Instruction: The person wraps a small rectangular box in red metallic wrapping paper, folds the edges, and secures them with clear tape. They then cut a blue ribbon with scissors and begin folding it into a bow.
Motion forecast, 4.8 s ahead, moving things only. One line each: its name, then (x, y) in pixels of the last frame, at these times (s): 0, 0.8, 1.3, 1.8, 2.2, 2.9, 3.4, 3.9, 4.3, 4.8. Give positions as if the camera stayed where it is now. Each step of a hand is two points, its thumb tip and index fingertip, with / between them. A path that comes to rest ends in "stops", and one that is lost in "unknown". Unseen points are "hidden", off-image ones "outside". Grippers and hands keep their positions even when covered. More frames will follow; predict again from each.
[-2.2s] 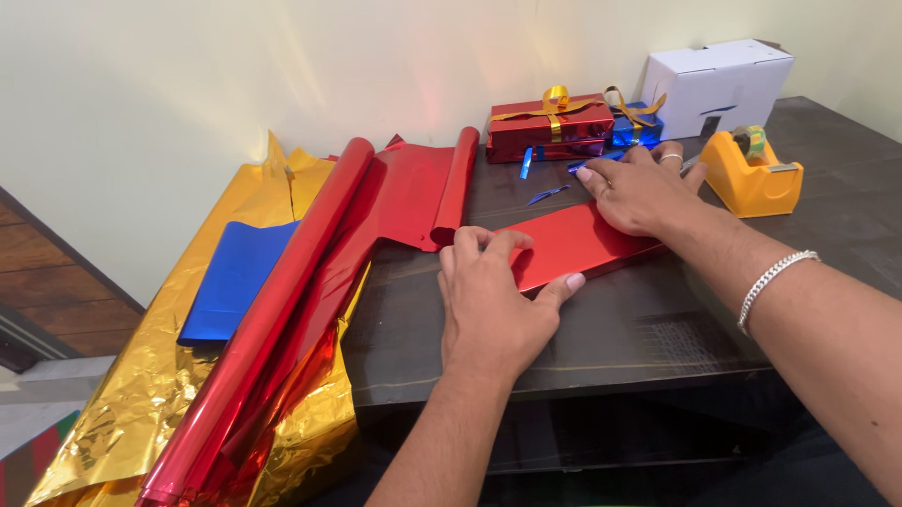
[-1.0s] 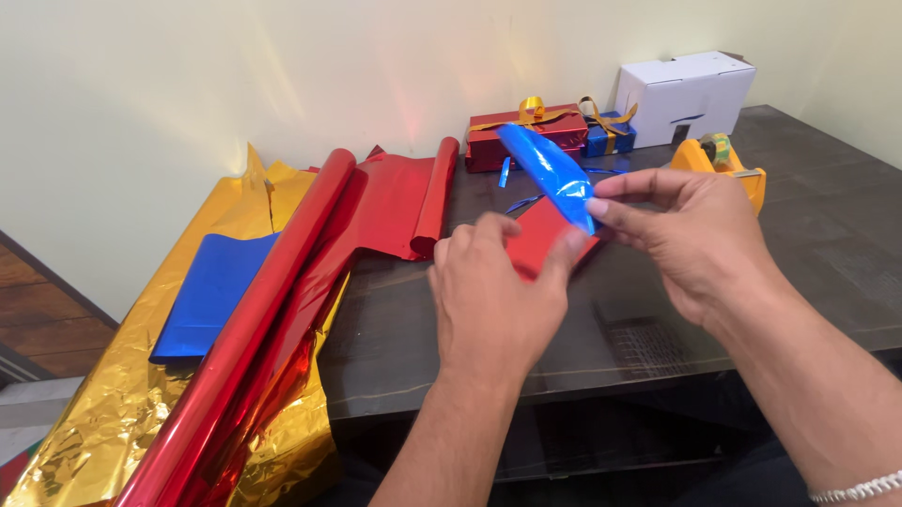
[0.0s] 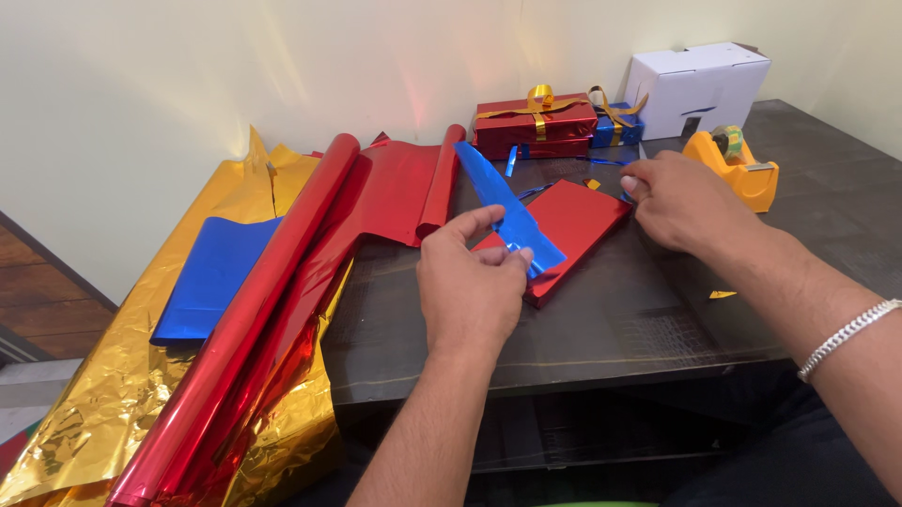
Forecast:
blue metallic ribbon strip: (507, 210) (500, 209) (499, 191) (493, 160) (514, 179) (508, 164) (488, 133) (498, 130) (500, 136) (516, 142)
blue-handled scissors: (630, 192) (661, 213) (709, 198) (691, 229) (642, 248) (593, 224) (587, 252) (576, 257) stops
left hand: (525, 254)/(498, 211) (520, 260)/(488, 212) (522, 244)/(485, 190) (529, 222)/(479, 160) (548, 234)/(501, 174) (546, 221)/(496, 160) (521, 200)/(469, 132) (527, 200)/(478, 129) (524, 207)/(483, 132) (538, 218)/(504, 137)
right hand: (629, 181)/(629, 179) (665, 236)/(696, 239) (710, 219)/(719, 223) (630, 258)/(662, 252) (582, 248)/(589, 241) (599, 254)/(580, 222) (598, 273)/(568, 276) (585, 278)/(558, 288) (586, 281)/(551, 282) (587, 281)/(556, 278)

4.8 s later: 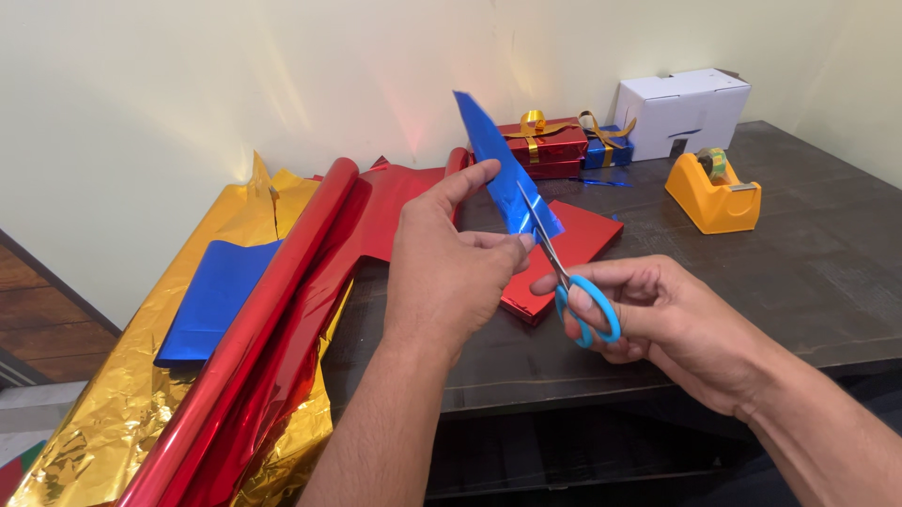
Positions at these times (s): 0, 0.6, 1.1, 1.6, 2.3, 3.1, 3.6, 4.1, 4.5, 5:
blue metallic ribbon strip: (505, 169) (522, 174) (536, 184) (546, 193) (551, 222) (523, 242) (512, 206) (534, 185) (556, 206) (554, 204)
blue-handled scissors: (562, 276) (568, 266) (575, 249) (574, 241) (578, 234) (602, 217) (678, 233) (663, 250) stops
left hand: (527, 241)/(493, 164) (539, 253)/(509, 167) (551, 264)/(530, 180) (556, 273)/(542, 188) (556, 307)/(557, 221) (525, 316)/(525, 233) (523, 277)/(508, 187) (534, 198)/(535, 166) (555, 224)/(542, 191) (538, 228)/(532, 203)
right hand: (576, 301)/(547, 298) (574, 286)/(550, 289) (572, 268)/(556, 265) (575, 261)/(561, 261) (577, 252)/(565, 243) (603, 229)/(596, 236) (672, 246)/(707, 241) (652, 221)/(679, 218) (586, 157)/(576, 145) (585, 141)/(558, 157)

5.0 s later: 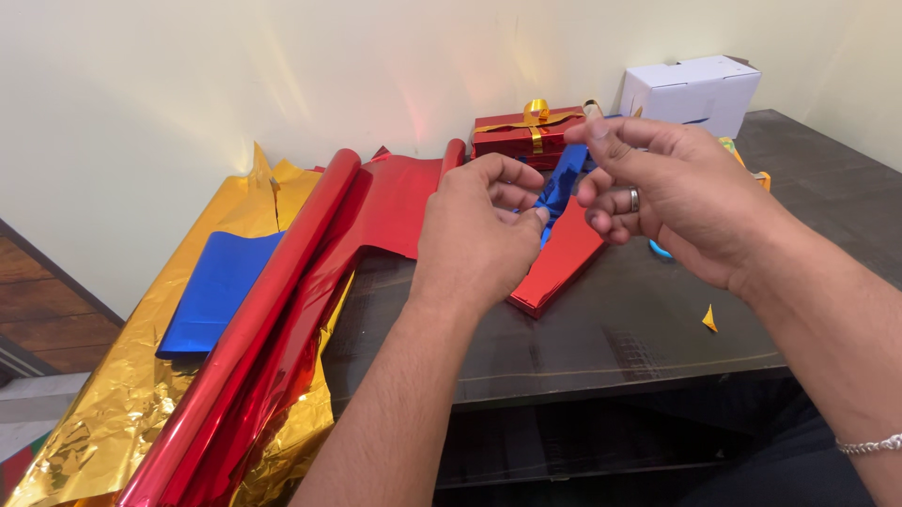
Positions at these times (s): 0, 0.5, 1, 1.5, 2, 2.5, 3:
blue metallic ribbon strip: (558, 190) (556, 187) (553, 217) (553, 219) (555, 212) (555, 212) (553, 220)
left hand: (541, 215)/(535, 189) (546, 213)/(532, 191) (530, 204)/(529, 195) (534, 202)/(504, 177) stops
right hand: (590, 124)/(562, 142) (609, 129)/(586, 161) (562, 215)/(565, 171) (567, 219)/(568, 181) (577, 203)/(570, 186) (579, 202)/(558, 183) (567, 213)/(556, 195)

